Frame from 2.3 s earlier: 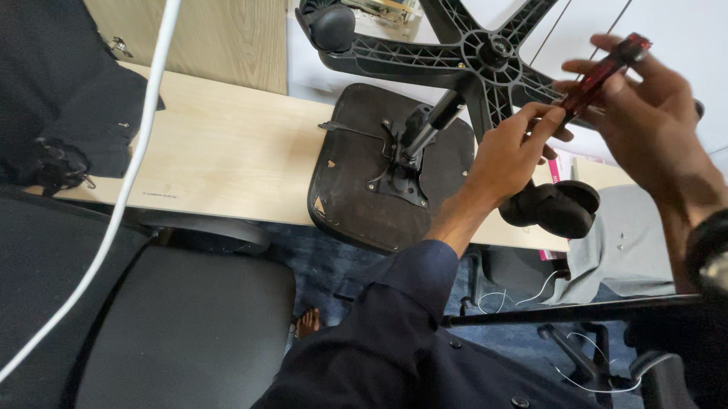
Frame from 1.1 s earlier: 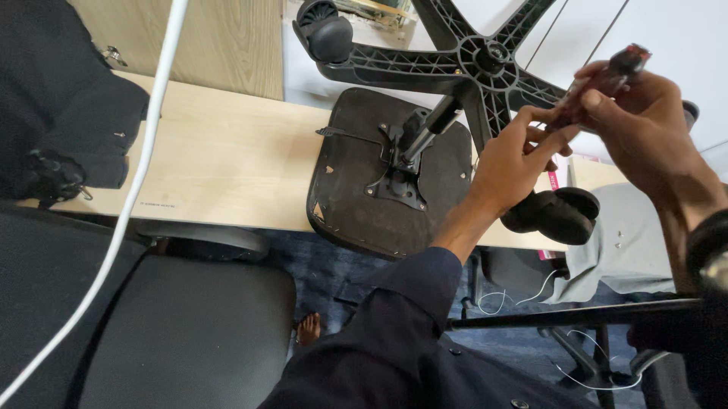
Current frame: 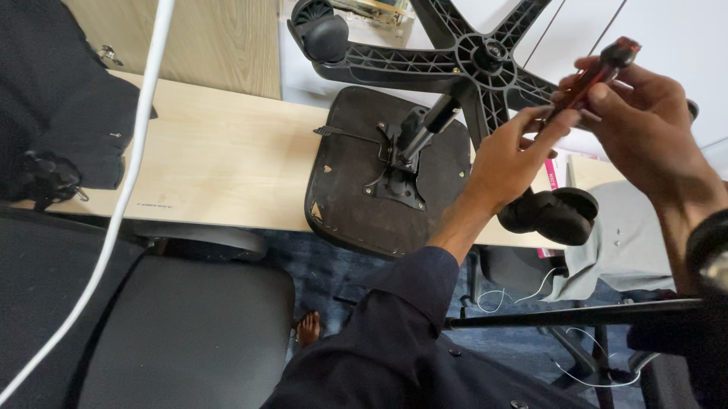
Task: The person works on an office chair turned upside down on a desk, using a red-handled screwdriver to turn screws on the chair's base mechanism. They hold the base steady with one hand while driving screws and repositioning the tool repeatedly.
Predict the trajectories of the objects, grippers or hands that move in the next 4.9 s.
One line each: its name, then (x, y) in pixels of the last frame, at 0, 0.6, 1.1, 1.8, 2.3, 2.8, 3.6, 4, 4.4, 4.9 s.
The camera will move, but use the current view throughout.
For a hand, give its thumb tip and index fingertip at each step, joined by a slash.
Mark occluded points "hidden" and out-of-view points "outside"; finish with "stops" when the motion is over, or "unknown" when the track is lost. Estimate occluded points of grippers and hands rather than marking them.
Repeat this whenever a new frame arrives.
red-handled screwdriver: (585, 85) (590, 94) (587, 98) (588, 101) (594, 104) (588, 102) (580, 95) (579, 93) (568, 91) (571, 94)
left hand: (565, 123)/(559, 118) (578, 128)/(559, 122) (565, 129)/(559, 129) (577, 143)/(548, 126) (577, 140)/(551, 131) (572, 133)/(558, 131) (565, 128)/(554, 127) (564, 128)/(553, 128) (551, 125)/(544, 123) (545, 130)/(540, 124)
right hand: (593, 93)/(577, 72) (585, 99)/(579, 78) (592, 102)/(574, 79) (574, 107)/(572, 83) (585, 112)/(579, 90) (599, 113)/(583, 87) (602, 103)/(580, 84) (589, 104)/(573, 77) (585, 100)/(565, 74) (587, 99)/(567, 71)

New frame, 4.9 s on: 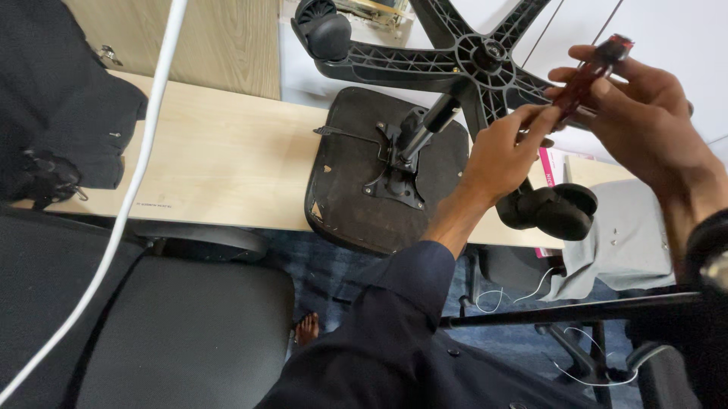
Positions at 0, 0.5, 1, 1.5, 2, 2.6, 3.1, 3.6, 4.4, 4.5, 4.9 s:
red-handled screwdriver: (582, 82) (576, 87) (593, 91) (579, 92) (579, 84) (579, 84) (596, 71) (604, 71) (595, 69) (592, 65) (589, 64)
left hand: (556, 118)/(550, 114) (571, 127)/(550, 115) (577, 126)/(551, 117) (561, 127)/(548, 121) (557, 119)/(548, 114) (565, 123)/(546, 113) (581, 106)/(565, 108) (582, 101)/(583, 106) (568, 99)/(570, 105) (569, 100)/(565, 103) (562, 99)/(557, 104)
right hand: (599, 85)/(578, 59) (585, 92)/(577, 61) (586, 101)/(580, 77) (585, 102)/(573, 73) (594, 94)/(575, 68) (570, 90)/(565, 73) (596, 83)/(585, 57) (626, 80)/(607, 50) (604, 83)/(587, 51) (599, 85)/(585, 51) (598, 80)/(584, 48)

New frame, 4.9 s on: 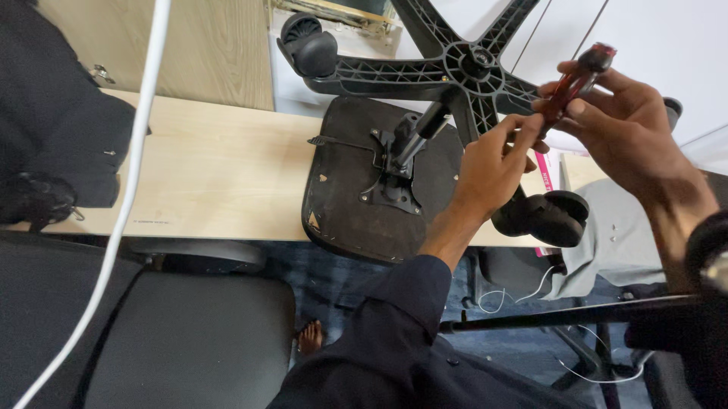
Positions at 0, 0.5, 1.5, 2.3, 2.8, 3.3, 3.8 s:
red-handled screwdriver: (568, 91) (549, 97) (543, 96) (561, 106) (564, 109) (547, 98) (557, 97)
left hand: (543, 126)/(540, 128) (527, 134)/(525, 130) (525, 136)/(517, 127) (541, 143)/(533, 134) (543, 139)/(538, 136) (527, 129)/(525, 133) (537, 133)/(527, 127)
right hand: (577, 109)/(561, 75) (548, 105)/(539, 83) (548, 105)/(538, 80) (567, 110)/(556, 100) (581, 118)/(565, 92) (559, 110)/(542, 87) (562, 108)/(552, 85)

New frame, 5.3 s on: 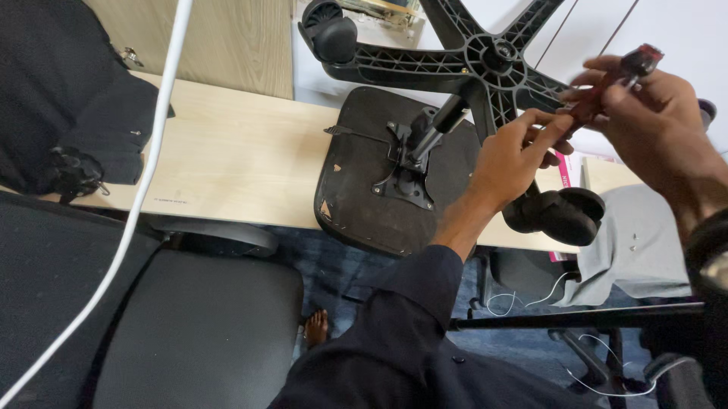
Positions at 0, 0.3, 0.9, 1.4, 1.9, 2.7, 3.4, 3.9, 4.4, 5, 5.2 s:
red-handled screwdriver: (596, 98) (598, 99) (591, 96) (588, 94) (592, 96) (602, 102) (615, 100) (623, 87) (623, 82) (635, 84) (617, 80)
left hand: (573, 124)/(567, 125) (583, 136)/(557, 123) (567, 124)/(562, 129) (564, 127)/(561, 127) (578, 135)/(567, 123) (575, 131)/(574, 127) (583, 124)/(586, 128) (592, 117)/(590, 116) (601, 120)/(590, 113) (603, 122)/(596, 121) (592, 116)/(588, 112)
right hand: (603, 97)/(585, 81) (589, 93)/(579, 86) (604, 97)/(586, 68) (607, 105)/(593, 74) (604, 110)/(590, 82) (611, 115)/(598, 85) (628, 116)/(612, 83) (631, 103)/(620, 66) (626, 95)/(615, 63) (630, 95)/(613, 67) (623, 93)/(611, 62)

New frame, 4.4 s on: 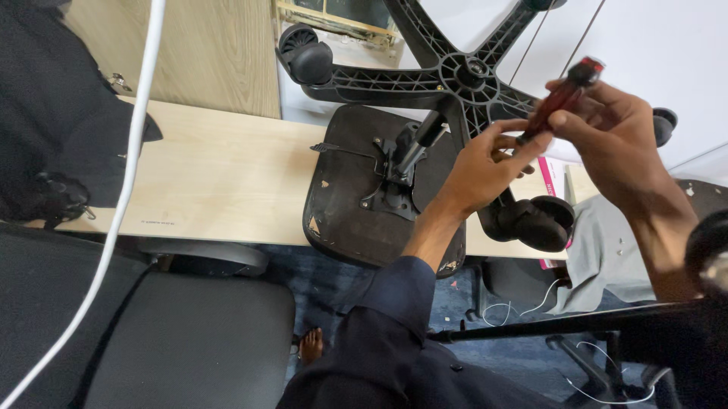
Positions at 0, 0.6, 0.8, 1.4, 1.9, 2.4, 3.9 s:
red-handled screwdriver: (555, 105) (564, 106) (548, 103) (533, 101) (525, 102) (526, 106) (517, 104)
left hand: (539, 138)/(533, 131) (540, 141)/(538, 139) (529, 136)/(530, 131) (511, 135)/(507, 128) (500, 129)/(507, 127) (504, 136)/(508, 135) (509, 138)/(502, 130)
right hand: (557, 116)/(547, 88) (558, 117)/(544, 92) (552, 116)/(541, 88) (534, 110)/(526, 84) (537, 113)/(526, 86) (532, 116)/(520, 91) (522, 111)/(518, 82)

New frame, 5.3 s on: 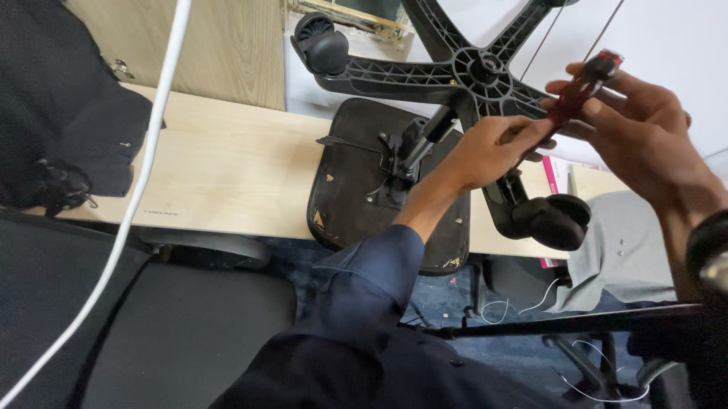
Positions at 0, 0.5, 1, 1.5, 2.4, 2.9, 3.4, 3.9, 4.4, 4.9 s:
red-handled screwdriver: (573, 98) (582, 106) (598, 104) (604, 97) (572, 87) (558, 88) (560, 94) (565, 109) (583, 115) (613, 116)
left hand: (558, 127)/(548, 129) (569, 145)/(552, 132) (580, 148)/(554, 132) (580, 137)/(559, 125) (560, 120)/(546, 116) (547, 123)/(534, 117) (539, 128)/(536, 127) (540, 139)/(543, 136) (561, 153)/(553, 145) (535, 168)/(518, 179)
right hand: (586, 110)/(574, 74) (586, 112)/(577, 82) (596, 106)/(586, 88) (614, 75)/(611, 41) (584, 62)/(581, 32) (575, 67)/(573, 42) (591, 81)/(581, 46) (601, 109)/(597, 63) (600, 121)/(604, 78) (636, 115)/(658, 59)

